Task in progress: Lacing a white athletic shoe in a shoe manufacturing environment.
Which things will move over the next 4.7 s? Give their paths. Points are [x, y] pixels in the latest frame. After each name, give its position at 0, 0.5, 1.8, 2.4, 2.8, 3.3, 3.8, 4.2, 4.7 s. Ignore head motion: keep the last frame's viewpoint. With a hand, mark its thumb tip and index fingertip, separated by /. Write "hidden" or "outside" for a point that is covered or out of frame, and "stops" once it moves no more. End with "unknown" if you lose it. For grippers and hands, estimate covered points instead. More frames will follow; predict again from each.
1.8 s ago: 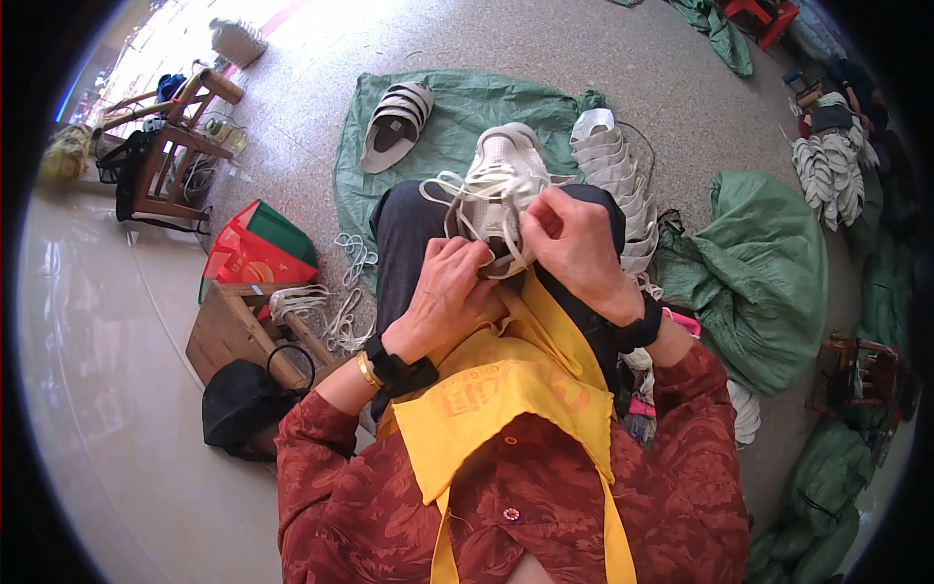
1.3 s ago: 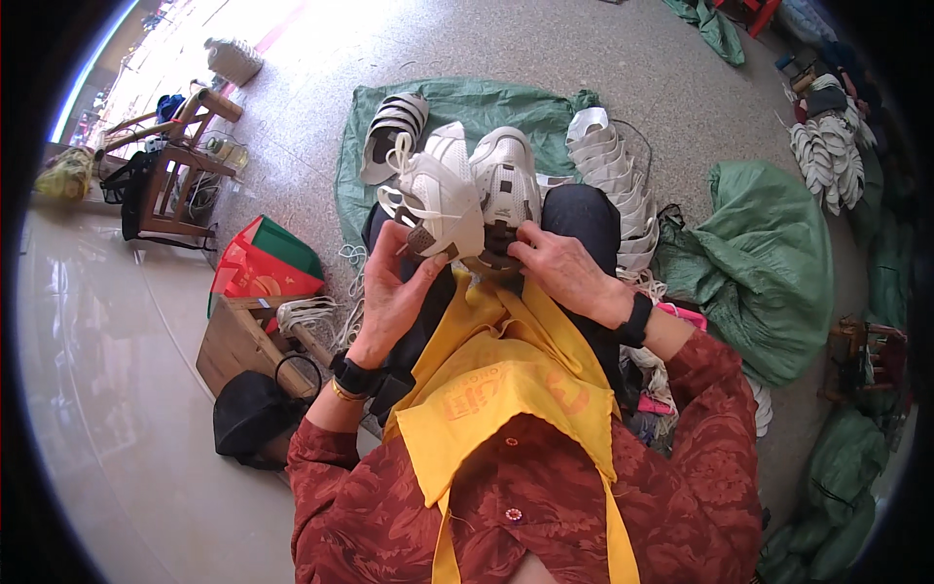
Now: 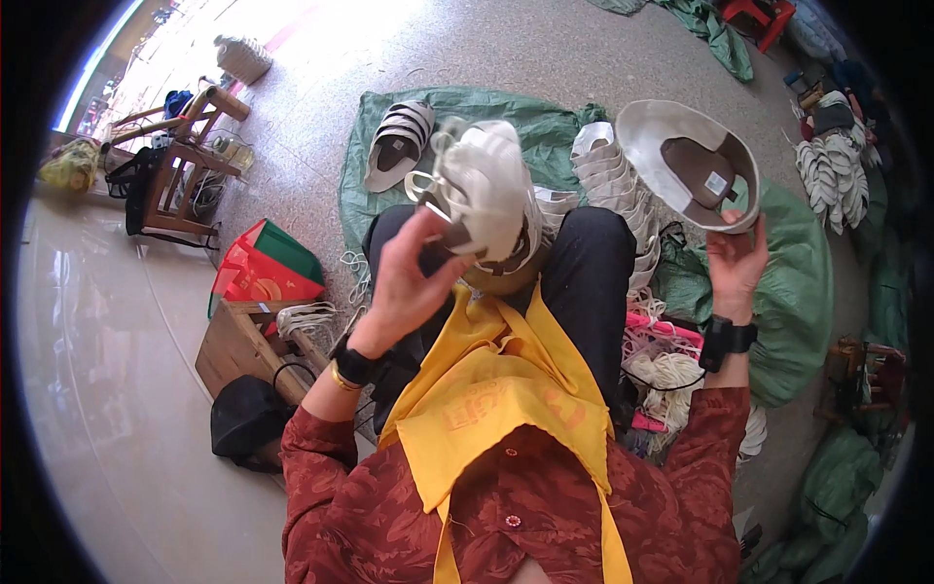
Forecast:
white shoe upper with laces: [479, 190] [503, 207] hidden hidden hidden hidden hidden hidden hidden
white mesh shoe upper: [689, 164] [591, 201] [506, 222] [498, 225] [498, 229] [493, 228] [484, 230] [492, 227] [496, 228]
flat white shoelace: hidden hidden hidden hidden hidden hidden hidden [647, 306] [686, 265]
left hand: [461, 260]/[455, 235] [497, 287]/[516, 264] [483, 262]/[476, 242] [468, 262]/[464, 245] [467, 261]/[461, 246] [458, 264]/[454, 248] [452, 270]/[442, 262] [458, 264]/[448, 256] [461, 262]/[455, 246]
right hand: [760, 216]/[739, 209] [632, 241]/[628, 226] [549, 275]/[551, 248] [532, 272]/[532, 241] [609, 320]/[609, 312] [623, 311]/[623, 311] [622, 296]/[619, 299] [661, 304]/[658, 304] [721, 241]/[717, 238]

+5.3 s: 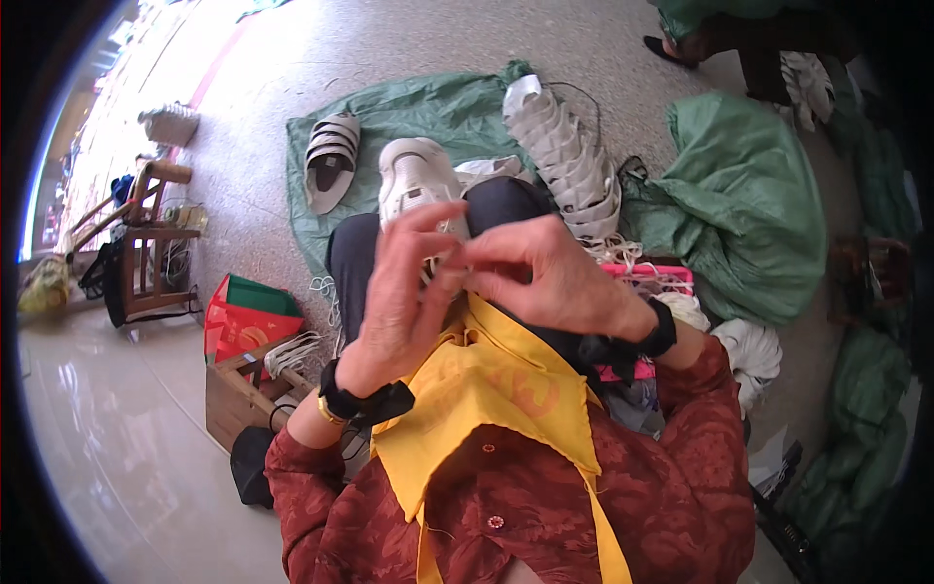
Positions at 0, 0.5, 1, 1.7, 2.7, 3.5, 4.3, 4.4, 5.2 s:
white mesh shoe upper: [419, 197] [419, 197] [419, 197] [419, 197] [421, 226] [425, 231] stops
flat white shoelace: [455, 264] [510, 238] [548, 222] [461, 269] [465, 228] [460, 211] [468, 203] [468, 203] [433, 203]
left hand: [456, 267]/[454, 243] [421, 269]/[443, 268] [403, 260]/[424, 270] [447, 268]/[435, 271] [410, 252]/[399, 247] [416, 229]/[396, 230] [426, 210]/[403, 208] [425, 211]/[404, 209] [418, 213]/[402, 214]
right hand: [471, 282]/[456, 264] [602, 198]/[596, 199] [684, 185]/[681, 187] [474, 263]/[468, 257] [466, 241]/[476, 229] [469, 216]/[477, 218] [451, 201]/[457, 197] [451, 200]/[457, 197] [440, 200]/[442, 195]

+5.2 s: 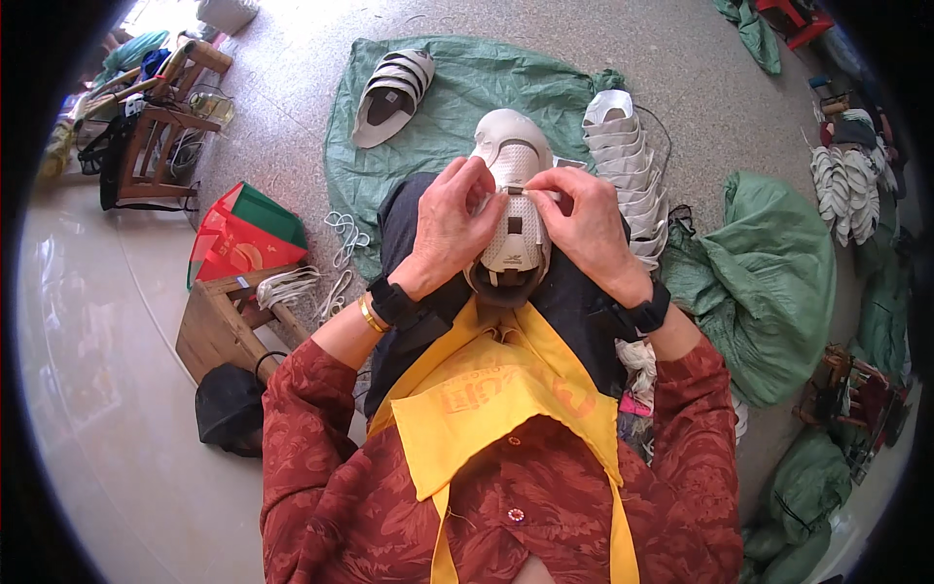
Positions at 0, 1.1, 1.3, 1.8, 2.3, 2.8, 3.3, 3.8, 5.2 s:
flat white shoelace: [525, 191] [533, 189] [499, 186] [498, 191] [501, 188] stops
left hand: [504, 195]/[487, 189] [485, 179]/[478, 176] [406, 186]/[400, 188] [424, 205]/[415, 195] [408, 197]/[404, 192] [357, 191]/[353, 191] [202, 221]/[200, 223] [161, 235]/[159, 238] [140, 244]/[141, 246]
right hand: [535, 192]/[538, 187] [536, 195]/[542, 181] [554, 207]/[553, 188] [562, 202]/[555, 180] [574, 209]/[572, 194] [649, 218]/[643, 204] [702, 251]/[696, 237] [755, 282]/[754, 267] [787, 292]/[783, 290]

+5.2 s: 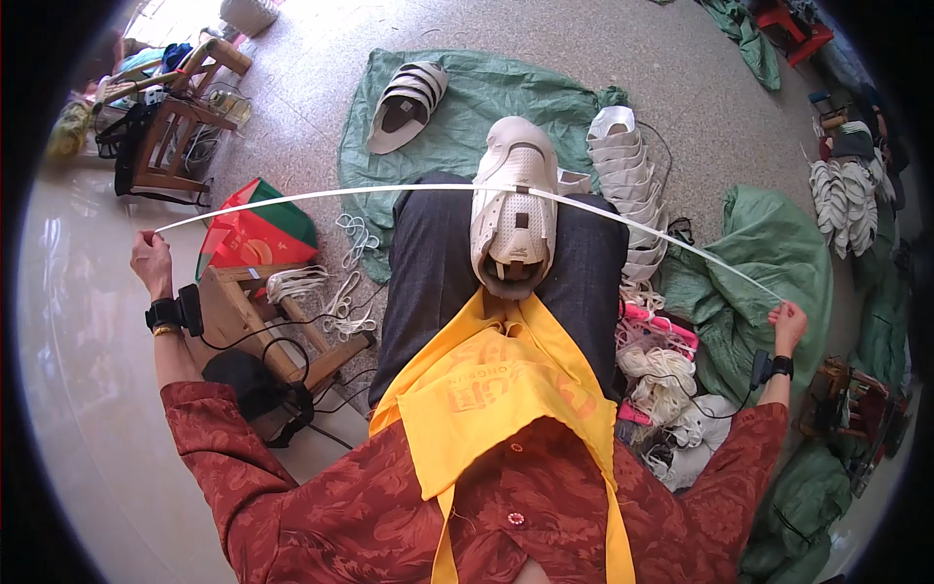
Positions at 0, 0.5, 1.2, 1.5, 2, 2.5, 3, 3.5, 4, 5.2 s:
left hand: [153, 231]/[153, 233] [170, 192]/[170, 194] [460, 224]/[454, 225] [469, 197]/[465, 195] [483, 188]/[480, 183] [488, 187]/[486, 186] [495, 175]/[489, 175] [496, 181]/[492, 178] [499, 184]/[487, 178] [533, 197]/[502, 173]
right hand: [783, 298]/[780, 297] [794, 265]/[787, 265] [577, 227]/[571, 214] [566, 192]/[562, 164] [554, 185]/[556, 152] [553, 184]/[552, 160] [546, 183]/[542, 169] [545, 181]/[543, 170] [546, 180]/[554, 179] [551, 199]/[553, 188]

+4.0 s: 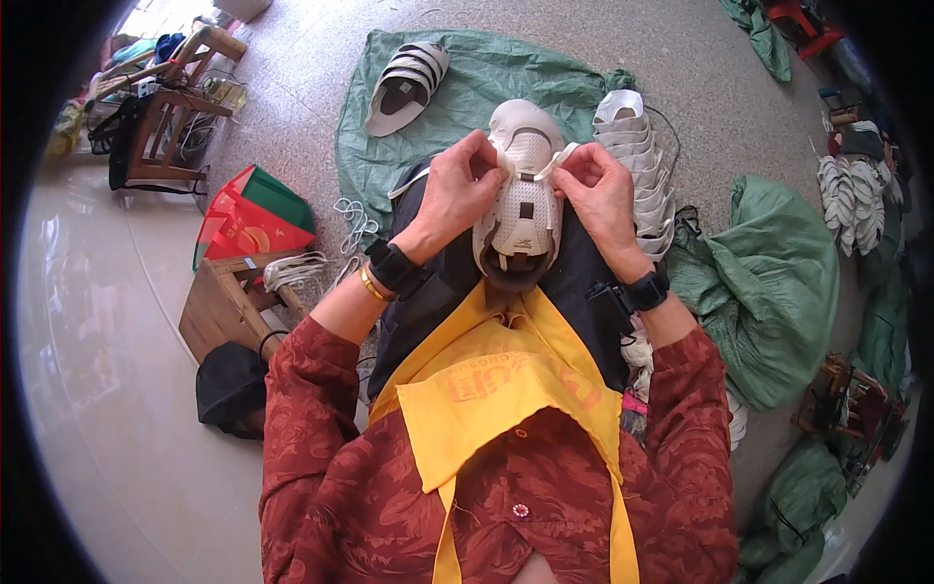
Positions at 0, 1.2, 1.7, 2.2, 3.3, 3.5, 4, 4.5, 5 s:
flat white shoelace: [525, 177] [537, 179] [535, 179] [532, 177] [520, 177] [518, 172] [514, 173] [427, 175] [563, 223]
left hand: [504, 171]/[491, 164] [539, 184]/[507, 159] [537, 189]/[503, 164] [533, 187]/[499, 165] [506, 190]/[508, 168] [502, 187]/[503, 168] [502, 193]/[507, 174] [503, 184]/[505, 168] [497, 183]/[493, 174]
right hand: [553, 167]/[561, 165] [558, 187]/[560, 175] [556, 188]/[557, 180] [554, 190]/[548, 179] [551, 192]/[548, 186] [538, 192]/[541, 184] [512, 180]/[516, 179] [517, 181]/[520, 182] [611, 275]/[619, 272]

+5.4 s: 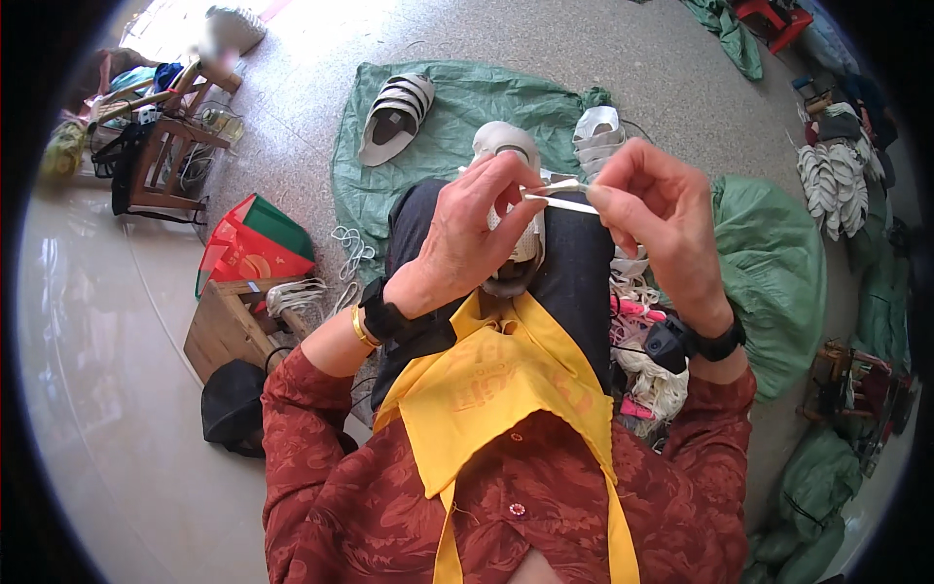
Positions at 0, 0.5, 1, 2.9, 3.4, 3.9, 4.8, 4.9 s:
white mesh shoe upper: [518, 237] [518, 237] [518, 237] [507, 221] stops
flat white shoelace: [559, 200] [565, 175] [545, 149] [635, 106] [643, 117] [679, 175] [501, 203] [501, 203]
left hand: [535, 202]/[532, 183] [547, 173]/[539, 176] [539, 165]/[543, 167] [503, 197]/[493, 170] [510, 171]/[506, 166] [518, 198]/[505, 187] [337, 246]/[327, 242] [349, 238]/[339, 235]
right hand: [596, 189]/[601, 197] [600, 137]/[582, 123] [583, 125]/[560, 108] unknown

